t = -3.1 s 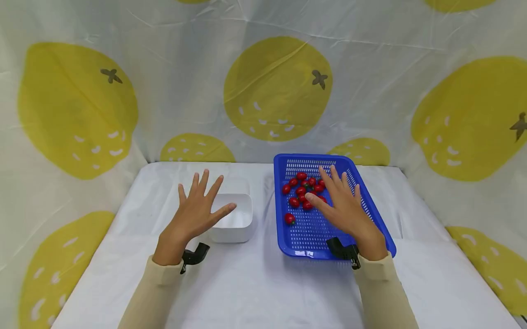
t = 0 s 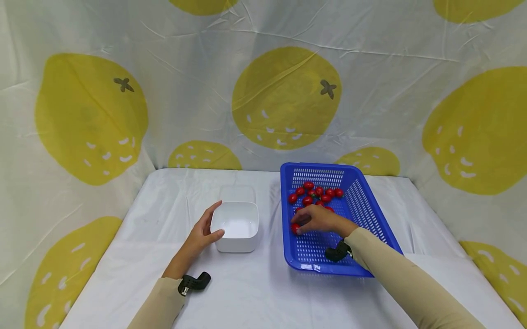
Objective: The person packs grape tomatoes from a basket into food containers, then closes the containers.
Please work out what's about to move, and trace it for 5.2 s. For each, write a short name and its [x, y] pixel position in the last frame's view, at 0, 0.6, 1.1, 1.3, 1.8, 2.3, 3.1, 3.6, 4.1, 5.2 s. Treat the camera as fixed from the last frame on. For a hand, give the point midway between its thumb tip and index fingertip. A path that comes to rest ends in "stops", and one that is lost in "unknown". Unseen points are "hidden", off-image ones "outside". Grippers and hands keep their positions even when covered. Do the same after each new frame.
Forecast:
red grape tomato: [296, 228] [296, 228] [296, 229] [296, 228] [296, 225] [296, 218] [294, 210] [293, 205] [285, 202] [259, 202]

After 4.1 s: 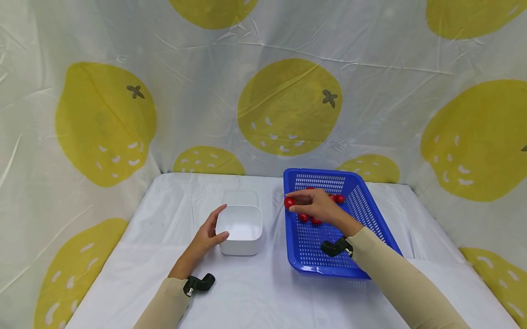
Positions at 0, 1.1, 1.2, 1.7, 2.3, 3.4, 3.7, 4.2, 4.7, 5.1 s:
red grape tomato: [289, 203] [265, 202] [264, 202] [260, 205] [258, 209] [232, 237] stops
right hand: [293, 204] [270, 205] [269, 205] [264, 207] [262, 212] unknown

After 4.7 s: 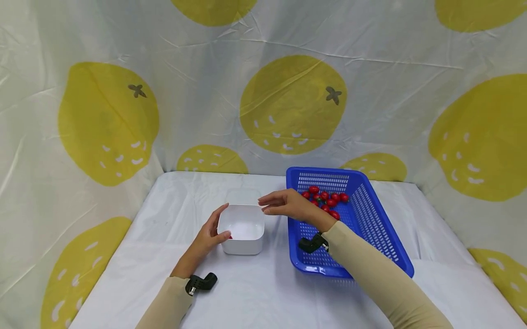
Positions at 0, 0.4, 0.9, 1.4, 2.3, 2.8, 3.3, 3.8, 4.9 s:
right hand: [267, 208] [277, 205] [294, 202] [307, 201] [321, 206] [324, 210] [325, 214] [324, 221] [325, 225]

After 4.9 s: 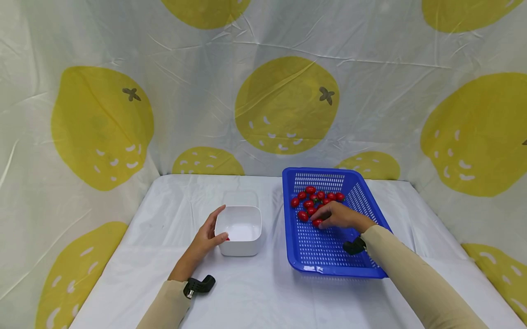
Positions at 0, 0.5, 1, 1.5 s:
red grape tomato: [317, 222] [316, 221] [314, 215] [311, 207]
right hand: [322, 225] [320, 222] [318, 216] [316, 207]

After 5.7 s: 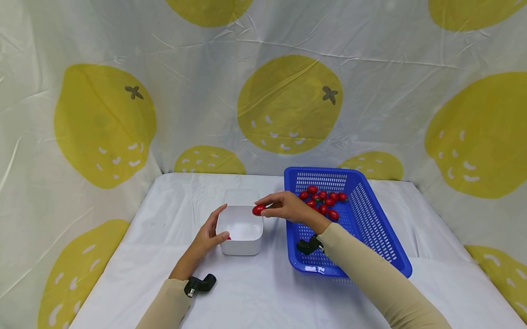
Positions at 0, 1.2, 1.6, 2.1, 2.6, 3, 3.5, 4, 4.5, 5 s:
red grape tomato: [259, 210] [238, 238] stops
right hand: [264, 210] [265, 210] [265, 210] [268, 206] [277, 202] [286, 200] [297, 199] [303, 199] [309, 201] [311, 205]

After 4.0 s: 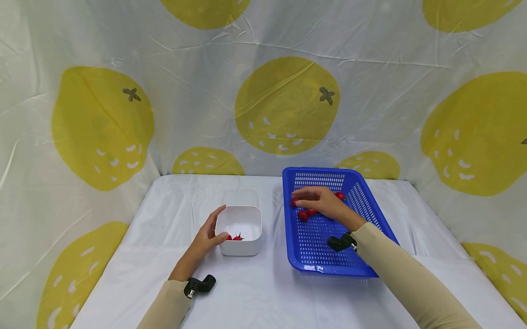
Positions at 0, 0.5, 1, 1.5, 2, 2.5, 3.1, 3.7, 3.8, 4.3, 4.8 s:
right hand: [301, 199] [307, 201] [309, 205] [307, 210] [305, 216] [304, 220] [302, 222] [302, 224] [302, 223] [302, 221] [303, 215]

